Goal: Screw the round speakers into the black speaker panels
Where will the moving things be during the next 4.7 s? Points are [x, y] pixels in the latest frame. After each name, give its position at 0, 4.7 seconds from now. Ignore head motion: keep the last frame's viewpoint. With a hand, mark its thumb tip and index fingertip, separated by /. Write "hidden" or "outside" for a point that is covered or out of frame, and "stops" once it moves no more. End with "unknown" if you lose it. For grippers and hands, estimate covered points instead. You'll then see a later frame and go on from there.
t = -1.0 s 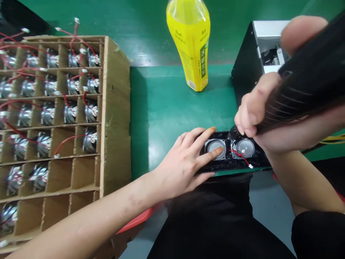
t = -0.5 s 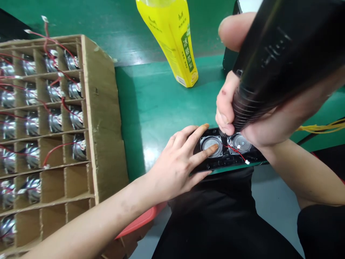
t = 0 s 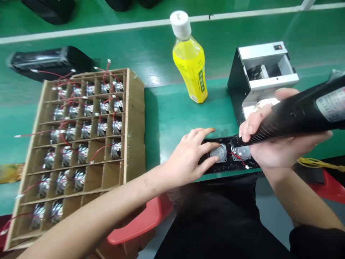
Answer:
left hand: [218, 157]/[219, 147] [221, 180]/[224, 166]

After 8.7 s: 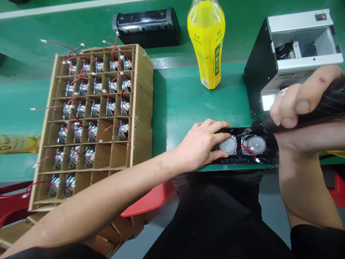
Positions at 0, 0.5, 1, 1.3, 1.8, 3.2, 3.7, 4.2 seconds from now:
black electric screwdriver: hidden hidden [316, 85] [318, 81] [322, 67] outside hidden hidden
black and silver screw feeder machine: [291, 63] [291, 63] [291, 63] [291, 63] [291, 63] [292, 72] [297, 68] [297, 68]
left hand: [227, 155]/[230, 137] [226, 154]/[228, 136] [226, 154]/[229, 136] [226, 154]/[228, 136] [226, 154]/[229, 137] [284, 83]/[275, 14] [254, 110]/[257, 80] [217, 162]/[228, 142]

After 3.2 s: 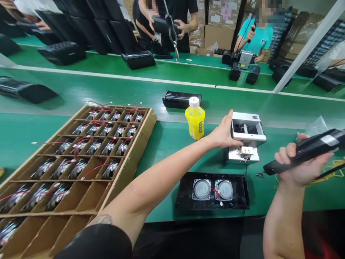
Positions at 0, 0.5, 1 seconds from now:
left hand: [242, 142]/[232, 109] [220, 161]/[223, 141] [191, 208]/[203, 186]

